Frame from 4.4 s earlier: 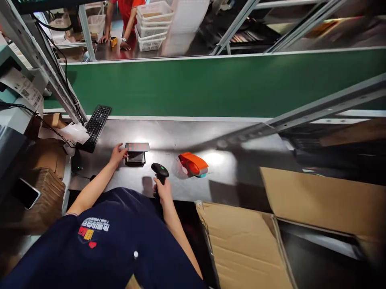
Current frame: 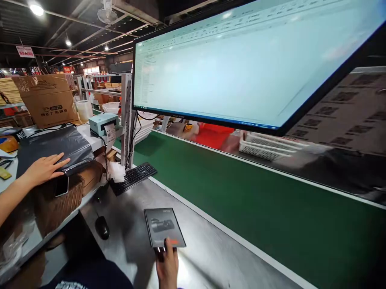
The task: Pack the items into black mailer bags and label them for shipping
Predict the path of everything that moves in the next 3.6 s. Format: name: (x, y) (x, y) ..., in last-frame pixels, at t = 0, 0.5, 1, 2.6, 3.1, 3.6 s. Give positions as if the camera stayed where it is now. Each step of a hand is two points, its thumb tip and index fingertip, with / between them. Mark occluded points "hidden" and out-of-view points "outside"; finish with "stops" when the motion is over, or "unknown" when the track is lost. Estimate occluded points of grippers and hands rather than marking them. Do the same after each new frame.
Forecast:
small black product box: (164, 228) (155, 237) (157, 239) hidden hidden hidden
black mailer bag: (54, 150) (55, 151) (101, 159) (159, 222) (158, 217) (157, 219)
left hand: (63, 171)/(69, 160) (57, 155)/(61, 149) (148, 177)/(145, 184) (136, 235)/(147, 233) (126, 213)/(132, 205) (125, 221)/(125, 222)
right hand: (166, 237)/(167, 237) (157, 244)/(158, 245) (168, 250)/(162, 240) unknown

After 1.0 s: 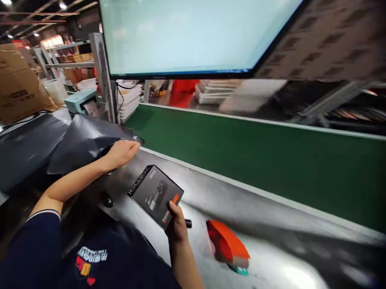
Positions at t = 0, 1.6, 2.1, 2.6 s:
black mailer bag: (89, 143) (155, 183) stops
left hand: (139, 147)/(138, 155) (138, 199)/(146, 194) (126, 185)/(129, 177) (127, 191)/(126, 192)

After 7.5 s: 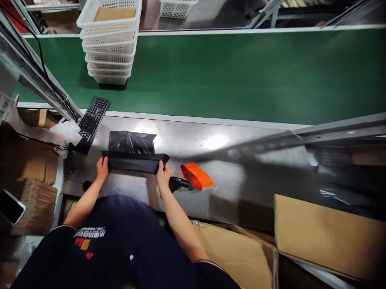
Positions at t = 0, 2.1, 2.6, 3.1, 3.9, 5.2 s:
black mailer bag: (133, 153) (135, 159) (135, 159) (132, 157) (129, 155) (166, 228)
white shipping label: (5, 107) (5, 107) outside outside (132, 153) (171, 238)
left hand: (105, 157)/(106, 163) (69, 139)/(70, 134) outside (32, 106)/(39, 107) (121, 155)/(120, 157) (174, 224)/(172, 215)

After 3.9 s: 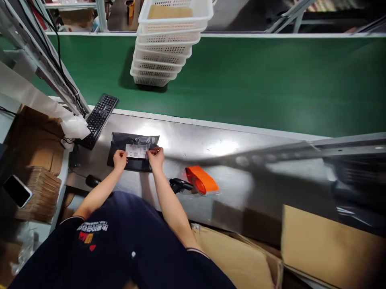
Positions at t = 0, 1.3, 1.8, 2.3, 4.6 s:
black mailer bag: (134, 153) (167, 226) outside hidden hidden
white shipping label: (137, 151) (170, 233) outside hidden hidden
left hand: (126, 152)/(125, 154) (176, 223)/(174, 214) outside outside unknown
right hand: (147, 150)/(153, 149) (183, 265)/(173, 250) outside unknown

